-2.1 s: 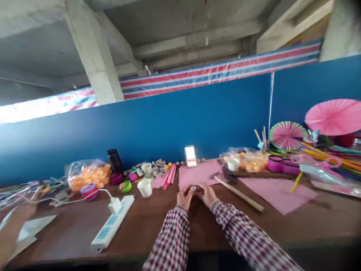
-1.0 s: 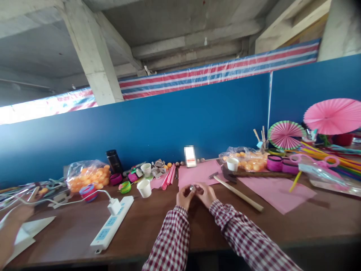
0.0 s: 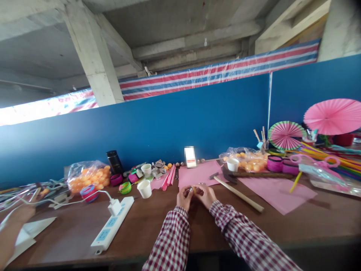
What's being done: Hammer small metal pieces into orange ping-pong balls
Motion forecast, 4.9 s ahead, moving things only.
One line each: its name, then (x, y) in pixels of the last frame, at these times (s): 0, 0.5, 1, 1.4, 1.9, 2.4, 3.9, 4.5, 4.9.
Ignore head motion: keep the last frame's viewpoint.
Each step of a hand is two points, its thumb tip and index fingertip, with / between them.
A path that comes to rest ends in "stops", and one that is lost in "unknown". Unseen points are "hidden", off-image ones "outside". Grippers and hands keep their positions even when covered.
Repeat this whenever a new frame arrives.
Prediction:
right hand: (194, 193)/(192, 187) (194, 193)/(193, 186) (195, 193)/(193, 186) (195, 191)/(193, 183) (199, 187)/(196, 185) (195, 189)/(195, 190) stops

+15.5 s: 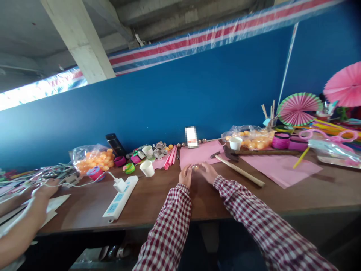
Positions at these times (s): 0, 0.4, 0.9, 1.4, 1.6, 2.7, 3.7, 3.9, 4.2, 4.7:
hammer with light wooden handle: (237, 169) (237, 169) (237, 169) (237, 169) (237, 169) (237, 169) (232, 168) (220, 167) stops
right hand: (196, 169)/(195, 165) (195, 172)/(194, 167) (197, 166)/(195, 164) (200, 163)/(197, 164) (202, 162)/(200, 164) (200, 162)/(201, 166) (223, 161)/(221, 161) (210, 163)/(209, 160) stops

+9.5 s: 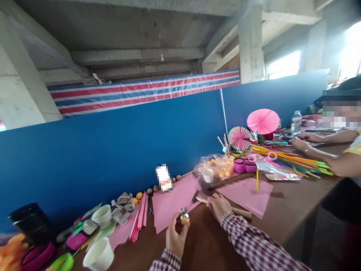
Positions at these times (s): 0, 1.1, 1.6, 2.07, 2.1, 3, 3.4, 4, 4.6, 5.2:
orange ping-pong ball with metal studs: (184, 218) hidden hidden (188, 222) (187, 221) (175, 215) stops
hammer with light wooden handle: (221, 206) (220, 189) (222, 188) stops
right hand: (208, 202)/(209, 202) (207, 188)/(206, 188) (210, 186)/(210, 186) (206, 189)/(203, 188) (203, 192)/(200, 191) (184, 208)/(184, 212) (186, 203)/(186, 205) (185, 201)/(185, 203) (180, 210)/(180, 208) (177, 215)/(179, 217)

